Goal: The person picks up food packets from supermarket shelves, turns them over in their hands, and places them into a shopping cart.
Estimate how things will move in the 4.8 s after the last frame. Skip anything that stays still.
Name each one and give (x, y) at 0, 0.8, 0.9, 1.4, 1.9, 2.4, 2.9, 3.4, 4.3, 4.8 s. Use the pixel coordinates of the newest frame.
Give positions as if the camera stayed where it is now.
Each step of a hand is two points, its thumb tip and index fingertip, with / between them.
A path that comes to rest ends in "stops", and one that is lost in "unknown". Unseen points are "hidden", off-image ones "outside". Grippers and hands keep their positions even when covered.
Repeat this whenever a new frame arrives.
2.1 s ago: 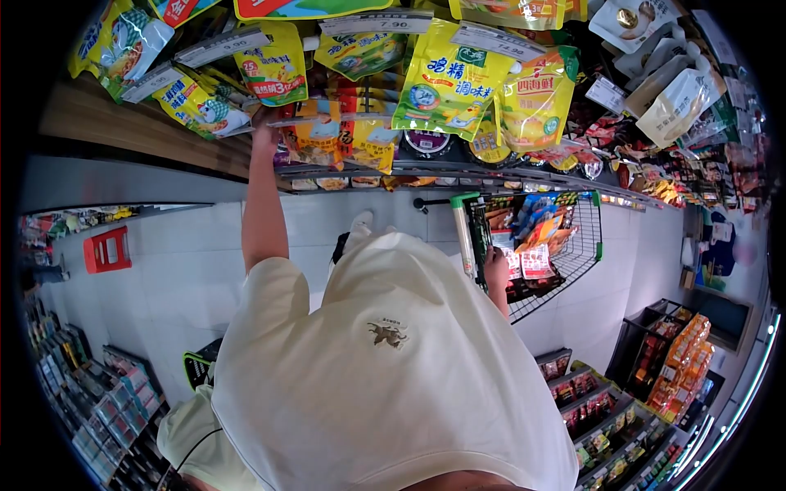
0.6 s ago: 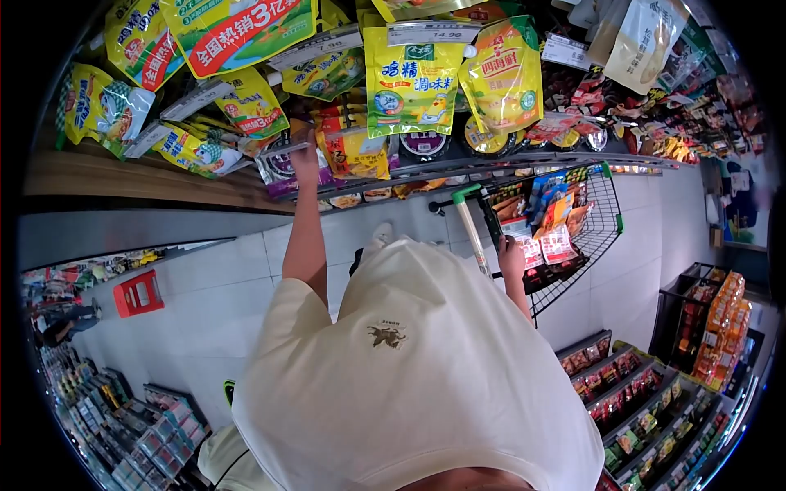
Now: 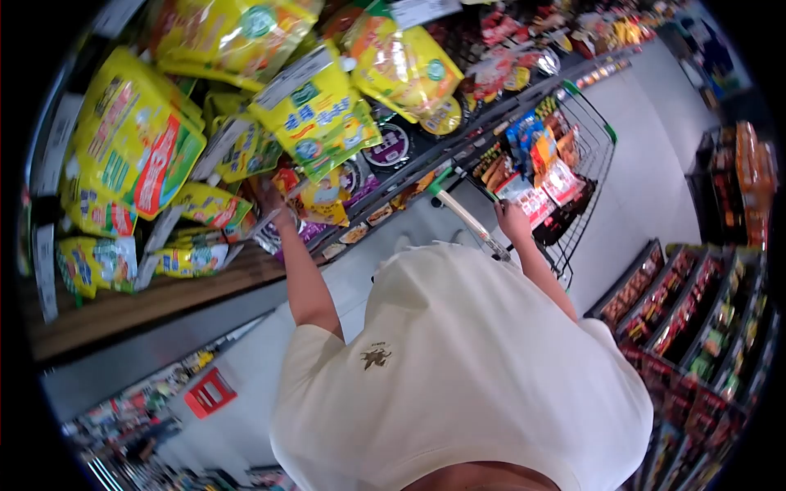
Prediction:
orange soup mix packet: (278, 184) (257, 189) (259, 188) hidden hidden hidden hidden hidden hidden hidden
orange soup mix packet: (543, 152) (543, 152) (543, 152) (543, 152) (545, 152) (544, 157) (548, 173) (487, 177) (397, 190) (324, 250)
left hand: (270, 182)/(263, 177) (266, 195)/(270, 191) (270, 199)/(273, 195) (342, 259)/(342, 257) (363, 279)/(362, 277) (366, 290)/(365, 288) (376, 245)/(375, 242) (465, 198)/(467, 165) (362, 200)/(366, 194) (293, 249)/(297, 246)
right hand: (497, 203)/(502, 206) (504, 208)/(506, 214) (503, 209)/(506, 214) (509, 204)/(510, 211) (530, 153)/(533, 170) (532, 166)/(532, 172) (566, 159)/(555, 166) (506, 172)/(501, 188) (423, 206)/(413, 198) (424, 221)/(412, 210)

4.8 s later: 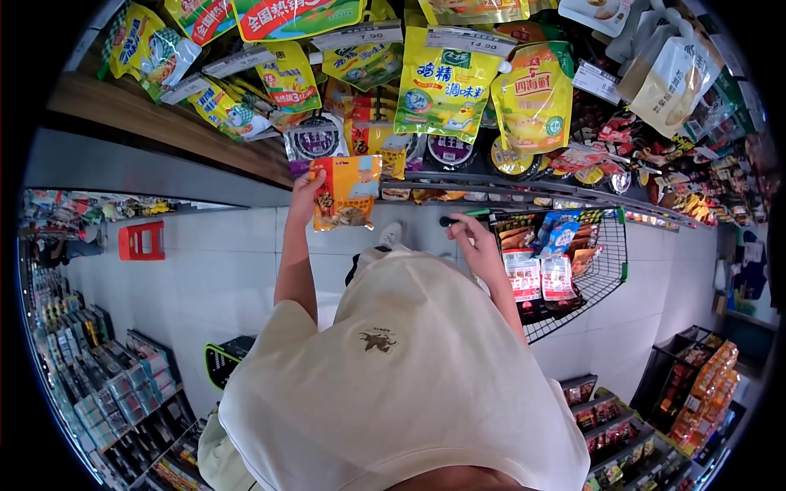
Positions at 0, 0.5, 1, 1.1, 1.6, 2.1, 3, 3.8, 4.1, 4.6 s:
orange soup mix packet: (345, 191) (324, 156) (330, 145) (330, 145) (330, 133) (334, 113) stops
left hand: (322, 172)/(327, 172) (298, 135)/(302, 135) (298, 130)/(299, 124) (299, 130)/(300, 122) (304, 114)/(302, 109) (311, 104)/(306, 99) (345, 127)/(339, 118) (353, 113)/(346, 103) (352, 110)/(349, 103) (348, 127)/(351, 120)
right hand: (457, 233)/(454, 217) (455, 233)/(451, 219) (457, 232)/(453, 218) (456, 232)/(453, 219) (471, 235)/(471, 223) (485, 262)/(485, 257) stops

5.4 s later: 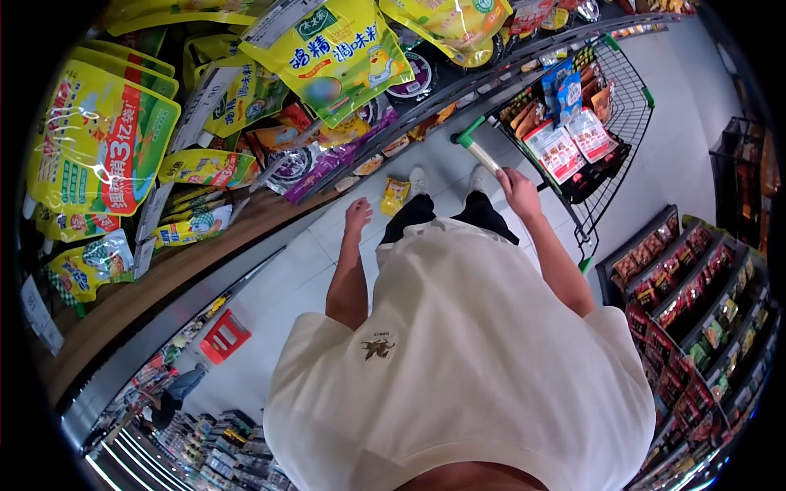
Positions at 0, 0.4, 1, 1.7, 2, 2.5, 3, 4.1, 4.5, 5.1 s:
yellow soup mix packet: (394, 196) (394, 196) (394, 196) (394, 196) (394, 196) (394, 196) (402, 186) (371, 195) (391, 205) (431, 255)
left hand: (366, 200)/(366, 198) (372, 227)/(373, 226) (393, 255)/(393, 253) (371, 212)/(372, 213) (382, 208)/(384, 207) (393, 207)/(394, 206) (392, 205)/(393, 204) (365, 199)/(365, 197) (372, 216)/(373, 209) (365, 230)/(381, 225)
right hand: (500, 172)/(503, 174) (506, 171)/(509, 173) (508, 177)/(507, 171) (449, 176)/(449, 161) (414, 145)/(412, 130) (393, 130)/(397, 119) (393, 131)/(397, 120) (395, 130)/(399, 115) (415, 200)/(400, 181) (429, 213)/(435, 212)

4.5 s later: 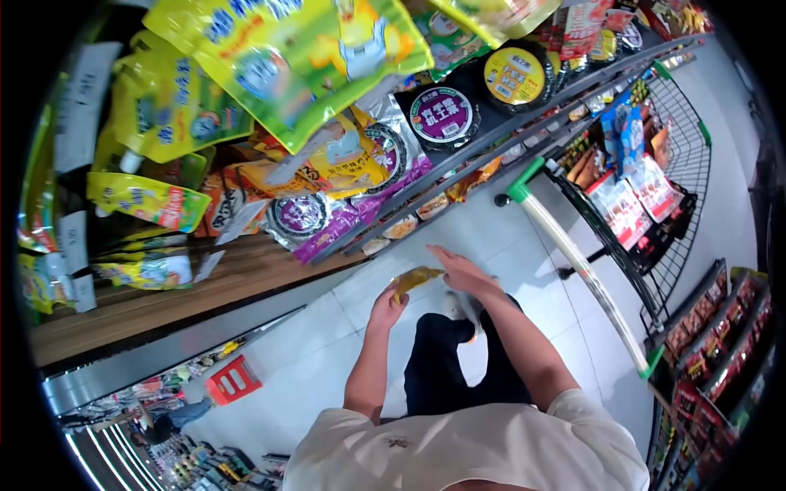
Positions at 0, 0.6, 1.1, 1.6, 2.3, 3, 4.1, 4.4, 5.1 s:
yellow soup mix packet: (415, 280) (444, 349) (433, 327) (342, 259) (311, 189) (316, 183) (332, 177) (335, 184) (337, 177)
left hand: (395, 289)/(398, 281) (367, 318)/(392, 312) (374, 292)/(377, 286) (309, 222)/(324, 219) (282, 165)/(294, 161) (278, 167)/(285, 166) (280, 174)/(292, 174) (280, 169)/(294, 171) (280, 182)/(301, 175)
right hand: (448, 275)/(430, 248) (461, 305)/(470, 301) (441, 278)/(452, 284) (390, 218)/(394, 223) (357, 149)/(362, 158) (355, 141)/(355, 147) (361, 127)/(364, 108) (349, 122)/(353, 102) (354, 133)/(357, 122)

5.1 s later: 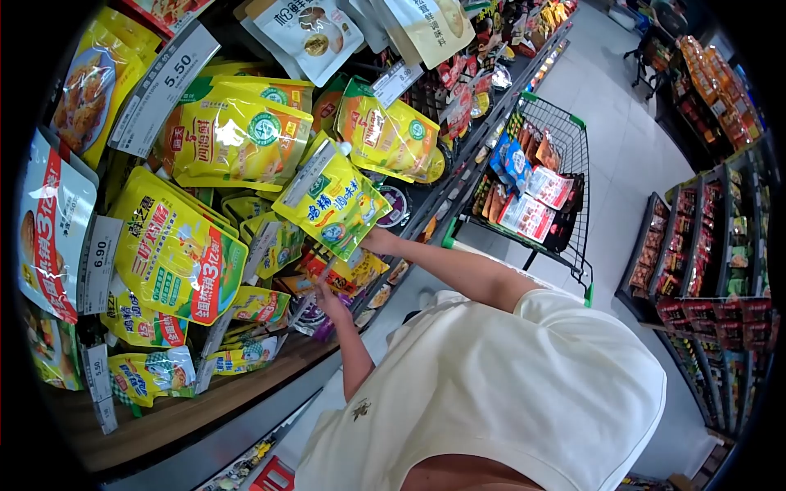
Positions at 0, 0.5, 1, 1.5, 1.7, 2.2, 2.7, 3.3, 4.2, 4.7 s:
blue soup mix packet: (511, 162) (511, 162) (511, 162) (511, 162) (511, 162) (511, 162) (511, 162) (509, 161) (504, 158) (463, 174)
left hand: (317, 280)/(324, 274) (323, 308)/(331, 303) (390, 300)/(392, 300) (446, 226)/(445, 226) (458, 219)/(452, 217) (460, 225)/(452, 219) (479, 182)/(472, 187) (515, 164)/(504, 166) (486, 145)/(487, 146) (431, 166)/(433, 163)
right hand: (353, 242)/(349, 235) (397, 241)/(397, 235) (514, 236)/(516, 226) (532, 258)/(534, 244) (546, 262)/(551, 249) (558, 237)/(558, 231) (552, 247)/(552, 244) (557, 246)/(556, 243) (556, 246)/(555, 241) (547, 217)/(545, 211)

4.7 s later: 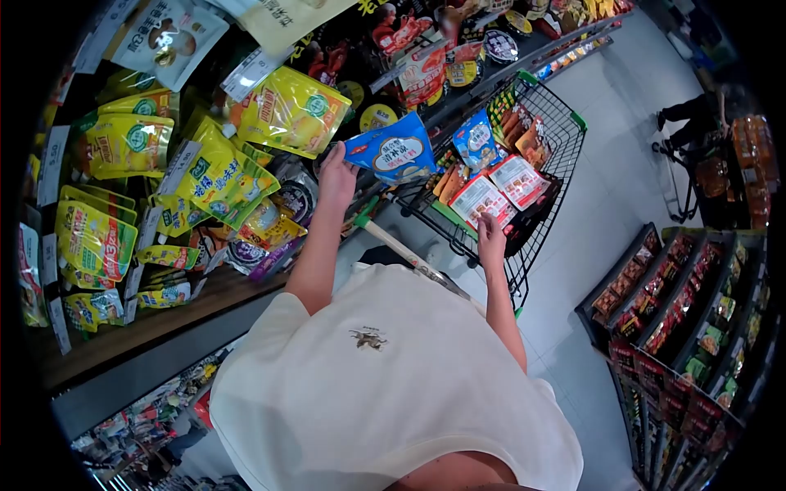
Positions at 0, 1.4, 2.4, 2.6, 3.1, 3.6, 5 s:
blue soup mix packet: (394, 151) (319, 196) (312, 171) (309, 170) (300, 168) stops
left hand: (339, 143)/(347, 139) (283, 193)/(286, 189) (292, 195)/(292, 193) (296, 198)/(297, 192) (295, 186)/(297, 182) (297, 182)/(298, 181) (299, 190)/(294, 185)
right hand: (482, 222)/(483, 214) (333, 185)/(338, 170) (311, 159)/(309, 148) (308, 159)/(307, 149) (303, 161)/(304, 155) (299, 157)/(302, 149) (296, 162)/(300, 153)

